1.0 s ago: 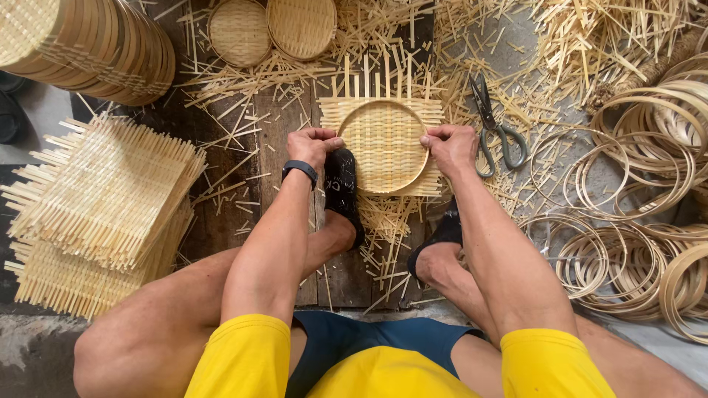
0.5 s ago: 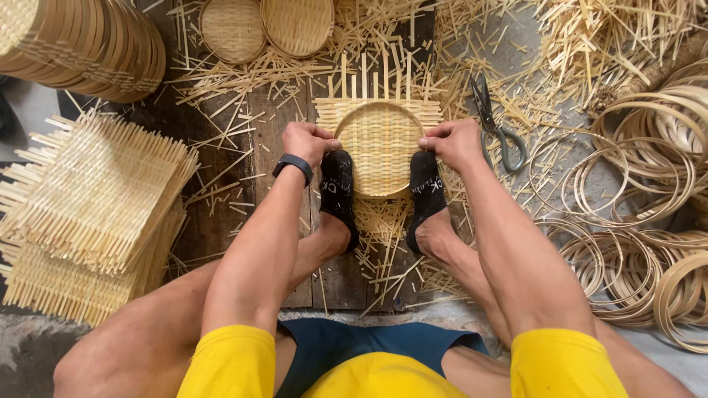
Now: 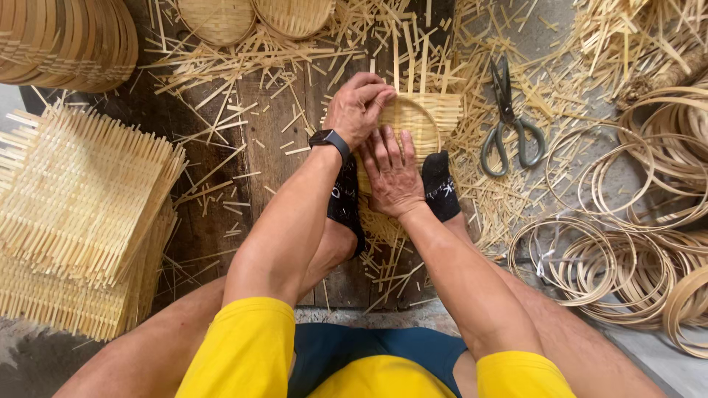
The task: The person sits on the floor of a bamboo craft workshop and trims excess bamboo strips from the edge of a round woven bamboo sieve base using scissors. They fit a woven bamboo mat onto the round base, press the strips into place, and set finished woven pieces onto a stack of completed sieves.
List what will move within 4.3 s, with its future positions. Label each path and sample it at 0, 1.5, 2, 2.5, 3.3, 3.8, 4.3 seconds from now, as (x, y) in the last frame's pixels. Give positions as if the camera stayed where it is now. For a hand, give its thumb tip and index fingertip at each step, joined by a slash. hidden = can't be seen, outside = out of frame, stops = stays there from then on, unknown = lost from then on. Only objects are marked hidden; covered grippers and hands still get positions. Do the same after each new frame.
woven bamboo mat: (395, 138) (394, 155) (396, 156) (395, 152) (399, 158) (400, 160) (389, 156)
large metal scissors: (508, 119) (510, 122) (506, 133) (468, 175) (466, 145) (451, 135) (446, 134)
left hand: (400, 85)/(402, 76) (383, 205)/(396, 194) (411, 181)/(422, 132) (421, 165)/(391, 115) (408, 183)/(412, 124) (414, 186)/(417, 127) (408, 182)/(413, 125)
right hand: (371, 180)/(363, 135) (506, 158)/(520, 145) (495, 172)/(502, 155) (459, 192)/(477, 180) (471, 159)/(495, 149) (469, 154)/(488, 136) (464, 147)/(481, 138)

